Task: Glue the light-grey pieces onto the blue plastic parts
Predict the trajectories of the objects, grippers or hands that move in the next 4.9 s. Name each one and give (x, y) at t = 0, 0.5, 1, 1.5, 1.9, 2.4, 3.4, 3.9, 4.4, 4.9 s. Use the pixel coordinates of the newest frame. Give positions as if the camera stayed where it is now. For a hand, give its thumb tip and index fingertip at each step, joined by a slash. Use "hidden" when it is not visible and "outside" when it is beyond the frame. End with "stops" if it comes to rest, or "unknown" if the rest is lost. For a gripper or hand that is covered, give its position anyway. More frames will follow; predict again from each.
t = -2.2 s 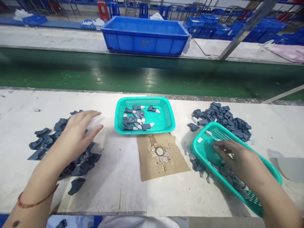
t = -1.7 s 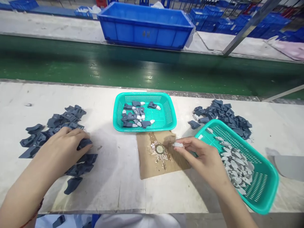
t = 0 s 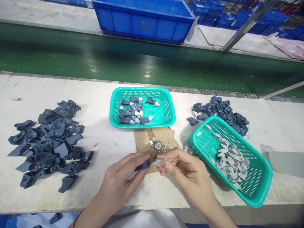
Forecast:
blue plastic part: (143, 166) (145, 167) (143, 166) (149, 168) (155, 162) hidden hidden hidden hidden hidden
light-grey piece: (159, 163) (153, 164) (154, 164) (157, 166) (167, 162) hidden hidden hidden hidden hidden
blue plastic part: hidden hidden hidden hidden hidden hidden (78, 125) (132, 156) (140, 160) (141, 159)
light-grey piece: hidden hidden hidden hidden hidden hidden (174, 145) (165, 145) (161, 148) (162, 148)
left hand: (144, 167)/(151, 160) (143, 169)/(152, 161) (150, 171)/(152, 175) (153, 170)/(155, 171) (160, 167)/(167, 158) (111, 123)/(111, 110) (83, 126)/(80, 119) (137, 161)/(139, 151) (147, 163)/(146, 155) (144, 163)/(143, 156)
right hand: (161, 163)/(158, 162) (154, 166)/(150, 168) (155, 165)/(152, 165) (157, 168)/(156, 175) (175, 166)/(171, 172) (206, 130)/(202, 132) (176, 143)/(174, 143) (167, 147)/(163, 142) (163, 151)/(157, 148) (163, 150)/(158, 148)

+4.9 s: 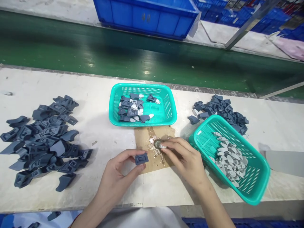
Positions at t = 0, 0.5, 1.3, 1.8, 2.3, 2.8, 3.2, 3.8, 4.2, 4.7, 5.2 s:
blue plastic part: (142, 158) (142, 160) (144, 161) (145, 165) (146, 166) (143, 165) (146, 162) (137, 147) hidden hidden hidden
light-grey piece: (162, 146) (162, 146) (163, 158) (156, 162) (155, 162) (152, 162) (152, 161) (148, 146) hidden hidden hidden
left hand: (144, 162)/(143, 155) (147, 165)/(146, 157) (146, 166)/(152, 155) (145, 168)/(153, 157) (147, 170)/(154, 158) (148, 166)/(149, 171) (149, 164)/(153, 168) (141, 150)/(147, 142) (128, 127)/(128, 110) (78, 134)/(75, 123) (76, 132)/(75, 133)
right hand: (164, 149)/(159, 147) (163, 149)/(159, 147) (165, 160)/(165, 158) (161, 163)/(157, 163) (159, 162)/(157, 165) (153, 161)/(155, 170) (153, 160)/(154, 171) (201, 141)/(196, 146) (207, 155)/(202, 154) (200, 147)/(195, 145) (210, 141)/(203, 135)

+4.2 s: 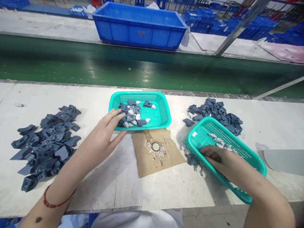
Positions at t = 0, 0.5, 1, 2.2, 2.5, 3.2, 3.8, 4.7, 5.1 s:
blue plastic part: hidden hidden (72, 141) (142, 161) (142, 158) (136, 154) (143, 161) (144, 165) (144, 170)
light-grey piece: hidden hidden (199, 142) (158, 148) (156, 147) (156, 147) (161, 151) (150, 163) (151, 167)
left hand: (125, 130)/(126, 115) (80, 139)/(78, 129) (79, 137)/(78, 138) (149, 163)/(142, 158) (146, 159)/(144, 156) (142, 153)/(142, 149) (146, 159)/(151, 162) (147, 164)/(147, 175) (149, 168)/(147, 180)
right hand: (203, 157)/(200, 156) (196, 149)/(192, 147) (201, 142)/(196, 136) (159, 146)/(162, 154) (157, 147)/(157, 153) (158, 147)/(157, 154) (160, 143)/(165, 154) (147, 157)/(155, 168) (151, 161)/(156, 174)

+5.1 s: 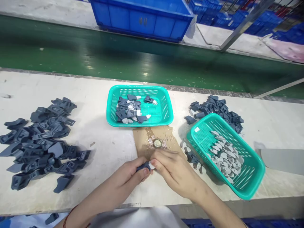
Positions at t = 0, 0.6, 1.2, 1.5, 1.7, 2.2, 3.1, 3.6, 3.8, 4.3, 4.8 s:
blue plastic part: (144, 167) (149, 152) (147, 110) stops
light-grey piece: (152, 165) (160, 151) (149, 105) stops
blue plastic part: hidden hidden hidden (67, 123) (70, 120) (127, 151) (139, 155) (141, 157) (143, 163) (144, 164) (146, 164)
light-grey piece: hidden hidden hidden (192, 140) (172, 145) (165, 144) (159, 144) (166, 148) (161, 156) (152, 161) (155, 162)
left hand: (150, 167)/(148, 178) (161, 155)/(162, 156) (79, 126)/(78, 115) (67, 126)/(72, 123) (66, 123)/(73, 123) (131, 156)/(128, 149) (142, 156)/(142, 149) (145, 159)/(150, 160) (147, 163)/(152, 166) (148, 164)/(152, 169) (154, 164)/(154, 175)
right hand: (152, 160)/(157, 173) (182, 153)/(177, 161) (213, 149)/(211, 148) (188, 146)/(188, 141) (171, 144)/(173, 148) (166, 138)/(170, 148) (162, 141)/(163, 149) (168, 141)/(169, 150) (163, 151)/(163, 156) (153, 158)/(154, 167) (158, 157)/(159, 170)

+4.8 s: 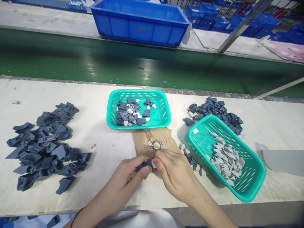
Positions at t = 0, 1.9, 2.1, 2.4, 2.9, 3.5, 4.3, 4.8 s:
blue plastic part: (145, 165) (144, 117) stops
light-grey piece: (154, 163) (148, 122) stops
blue plastic part: hidden hidden (95, 145) (133, 161) (140, 159) (141, 164) (142, 160) (143, 160)
light-grey piece: hidden (216, 149) (193, 148) (171, 145) (158, 145) (161, 146) (151, 162) (152, 160)
right hand: (155, 158)/(157, 172) (223, 145)/(214, 142) (199, 139)/(193, 145) (173, 141)/(168, 142) (161, 144)/(162, 151) (163, 143)/(163, 149) (155, 159)/(152, 165) (155, 159)/(150, 163)

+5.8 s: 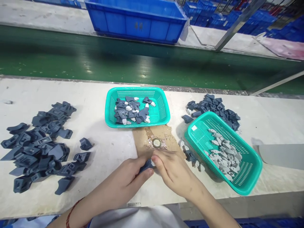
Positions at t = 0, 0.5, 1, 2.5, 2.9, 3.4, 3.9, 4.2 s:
blue plastic part: (147, 165) (145, 146) (144, 117) stops
light-grey piece: (153, 163) (157, 143) (150, 121) stops
blue plastic part: hidden hidden hidden (124, 159) (136, 160) (139, 160) (147, 166) (146, 165)
light-grey piece: hidden hidden hidden (159, 142) (160, 143) (159, 142) (157, 157) (153, 161)
left hand: (154, 168)/(158, 176) (154, 147)/(153, 147) (93, 122)/(91, 111) (125, 158)/(119, 147) (138, 159)/(138, 151) (141, 157)/(146, 156) (146, 157)/(149, 176) (146, 157)/(146, 176)
right hand: (152, 156)/(157, 171) (186, 148)/(178, 155) (205, 152)/(200, 152) (161, 141)/(161, 147) (161, 141)/(162, 148) (162, 141)/(163, 147) (158, 149)/(159, 160) (153, 154)/(155, 165)

